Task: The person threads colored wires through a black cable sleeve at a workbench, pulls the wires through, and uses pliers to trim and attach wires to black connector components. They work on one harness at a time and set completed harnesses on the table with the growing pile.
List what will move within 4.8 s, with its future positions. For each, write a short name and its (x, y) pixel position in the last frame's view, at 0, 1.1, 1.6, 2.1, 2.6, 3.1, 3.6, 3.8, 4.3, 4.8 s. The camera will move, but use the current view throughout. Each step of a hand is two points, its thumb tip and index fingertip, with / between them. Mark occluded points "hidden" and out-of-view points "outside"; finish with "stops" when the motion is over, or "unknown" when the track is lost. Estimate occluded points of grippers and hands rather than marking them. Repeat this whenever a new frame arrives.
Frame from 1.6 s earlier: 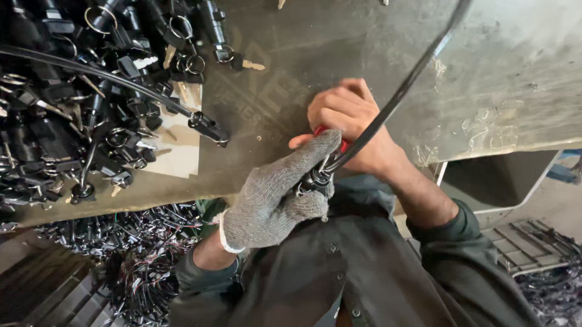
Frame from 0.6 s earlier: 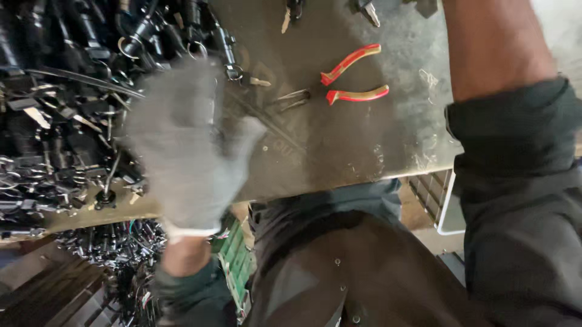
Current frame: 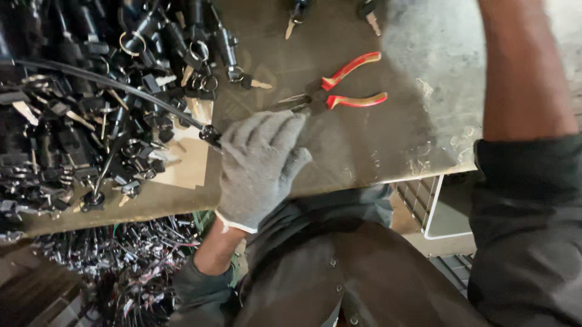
bundle of key switch harnesses: hidden outside (348, 7) (369, 20) (373, 67) stops
black key switch harness: hidden hidden hidden hidden hidden (387, 145) (378, 191) (296, 266) (260, 190) (388, 231)
left hand: (307, 155)/(298, 119) (310, 154)/(305, 127) (310, 130)/(301, 91) (272, 117)/(252, 66) (317, 136)/(295, 86) (355, 171)/(346, 123) (333, 223)/(333, 193) (328, 237)/(333, 207) (330, 239)/(329, 199) (386, 254)/(375, 206)
right hand: (351, 74)/(367, 22) (387, 46)/outside unknown

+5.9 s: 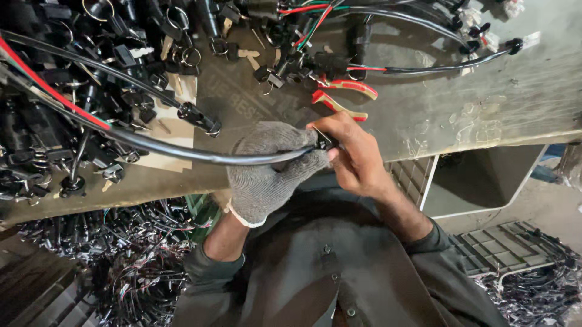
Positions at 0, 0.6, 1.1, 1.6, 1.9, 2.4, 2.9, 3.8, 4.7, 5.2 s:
red and yellow pliers: (336, 95) (336, 95) (336, 95) (336, 95) (333, 98) (351, 160) (332, 140) (330, 159) (330, 130) (352, 122)
black key switch harness: (195, 155) (261, 101) (220, 172) (254, 127) (301, 88) (366, 121) (357, 120) (352, 105) (192, 151) hidden
black key switch harness: (405, 70) (405, 70) (405, 70) (405, 70) (405, 70) (405, 70) (405, 70) (405, 70) (405, 70) (426, 123)
left hand: (322, 159)/(302, 141) (327, 158)/(317, 114) (314, 206)/(318, 190) (278, 148)/(282, 124) (274, 152)/(278, 142) (298, 167)/(310, 130) (302, 179)/(294, 119) (299, 153)/(298, 128) (228, 139)/(180, 94) (368, 171)/(352, 101)
right hand: (329, 149)/(320, 128) (324, 154)/(313, 151) (318, 200)/(298, 189) (306, 137)/(336, 96) (318, 113)/(340, 79) (341, 156)/(334, 126) (302, 138)/(335, 125) (319, 166)/(333, 143) (320, 150)/(332, 112) (414, 128)/(404, 115)

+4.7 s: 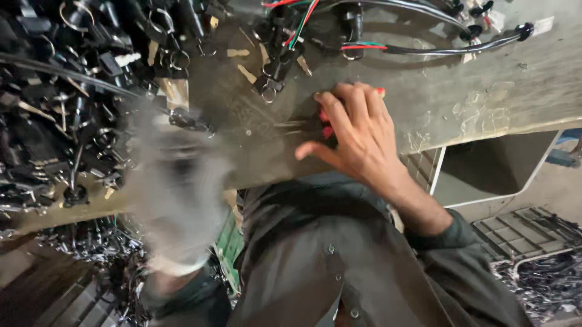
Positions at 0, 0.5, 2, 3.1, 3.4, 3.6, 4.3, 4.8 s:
red and yellow pliers: (326, 125) (351, 119) stops
black key switch harness: (182, 154) hidden (200, 60) stops
black key switch harness: (407, 51) (430, 120) (437, 243) (213, 182) (213, 135) (220, 141) (271, 189) (298, 79)
left hand: (215, 142)/(163, 97) (363, 172)/(341, 97) (397, 243)/(381, 192) (325, 166)/(308, 150) (328, 166)/(312, 144) (329, 170)/(313, 137) (333, 212)/(343, 184) (319, 151)/(314, 123)
right hand: (317, 147)/(327, 106) (412, 122)/(400, 109) outside/(577, 306) (335, 153)/(331, 123) (344, 154)/(331, 129) (330, 166)/(325, 139) (341, 196)/(310, 177) (336, 164)/(343, 113)

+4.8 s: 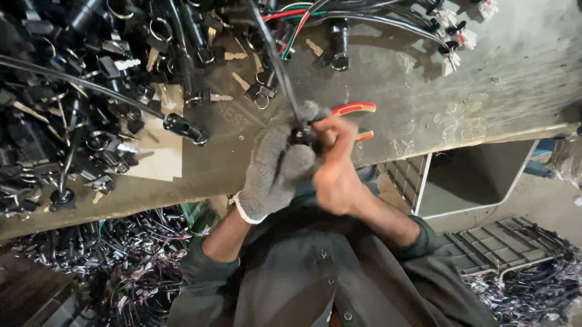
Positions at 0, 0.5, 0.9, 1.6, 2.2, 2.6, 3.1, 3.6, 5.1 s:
red and yellow pliers: (346, 119) (365, 116) (330, 147) (330, 147) (324, 160) (328, 160) (321, 119) (342, 112) (342, 112)
black key switch harness: (282, 82) (310, 96) (361, 114) (354, 111) (350, 105) (378, 151) (215, 134) hidden hidden
left hand: (304, 154)/(299, 126) (291, 160)/(298, 142) (301, 173)/(306, 134) (321, 175)/(296, 129) (299, 157)/(287, 127) (316, 208)/(323, 151) (247, 135)/(198, 85) (254, 97)/(200, 39) (373, 243)/(377, 228)
right hand: (319, 166)/(327, 118) (333, 144)/(345, 119) (308, 150)/(325, 128) (303, 143)/(328, 130) (312, 161)/(324, 142) (294, 164)/(323, 146) (305, 138)/(324, 98) (373, 28)/(371, 33) (481, 230)/(421, 240)

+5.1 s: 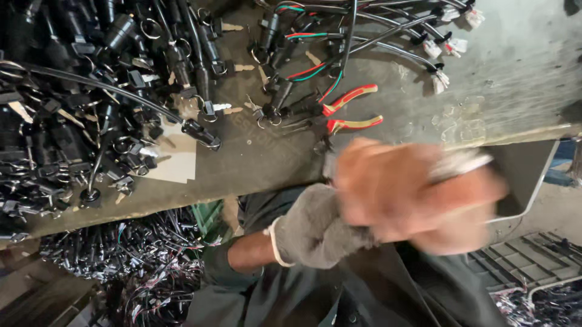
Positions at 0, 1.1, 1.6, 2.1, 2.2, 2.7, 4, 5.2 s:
red and yellow pliers: (338, 115) (338, 115) (338, 115) (338, 115) (338, 115) (338, 115) (330, 153) (334, 162)
black key switch harness: (391, 200) (204, 172) (280, 97) (258, 146) (221, 159) (278, 87) (336, 109) (386, 154)
left hand: (363, 227)/(369, 215) (309, 171)/(282, 139) (317, 153)/(302, 122) (316, 196)/(325, 169) (316, 201)/(321, 179) (288, 136)/(295, 112) (317, 181)/(291, 131) (326, 207)/(331, 153)
right hand: (448, 195)/(400, 213) (321, 161)/(308, 138) (322, 151)/(314, 144) (322, 187)/(301, 174) (327, 200)/(300, 182) (307, 163)/(336, 111) (325, 155)/(323, 132) (298, 160)/(324, 145)

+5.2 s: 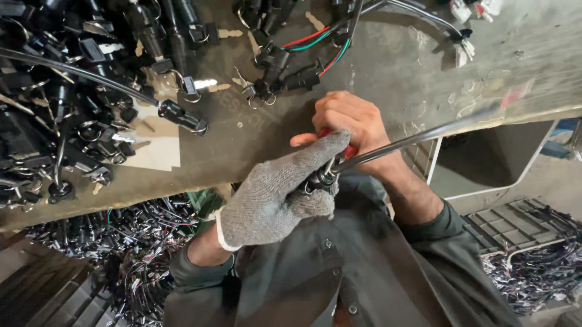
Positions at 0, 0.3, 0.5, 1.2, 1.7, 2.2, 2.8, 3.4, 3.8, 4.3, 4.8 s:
red and yellow pliers: (336, 147) (332, 134) (338, 122) (372, 102) stops
black key switch harness: (400, 144) (350, 109) (266, 129) hidden hidden hidden hidden hidden hidden hidden hidden
black key switch harness: (350, 36) (350, 36) (350, 36) (341, 94) (255, 259) (214, 175) (318, 115) (192, 171) (200, 146) (191, 155) (233, 81)
left hand: (327, 201)/(335, 141) (315, 156)/(304, 106) (278, 137)/(251, 93) (329, 144)/(326, 134) (295, 152)/(300, 144) (310, 209)/(311, 213) (303, 165)/(309, 157) (307, 157)/(286, 134) (310, 152)/(302, 121) (314, 175)/(317, 140) (306, 153)/(311, 131)
right hand: (295, 143)/(325, 128) (320, 136)/(329, 115) (322, 128)/(344, 99) (375, 98)/(377, 90) (277, 247)/(262, 233) (312, 217)/(320, 170) (444, 105)/(455, 70) (314, 143)/(307, 113) (321, 140)/(310, 115) (310, 163)/(288, 155) (317, 149)/(308, 120)

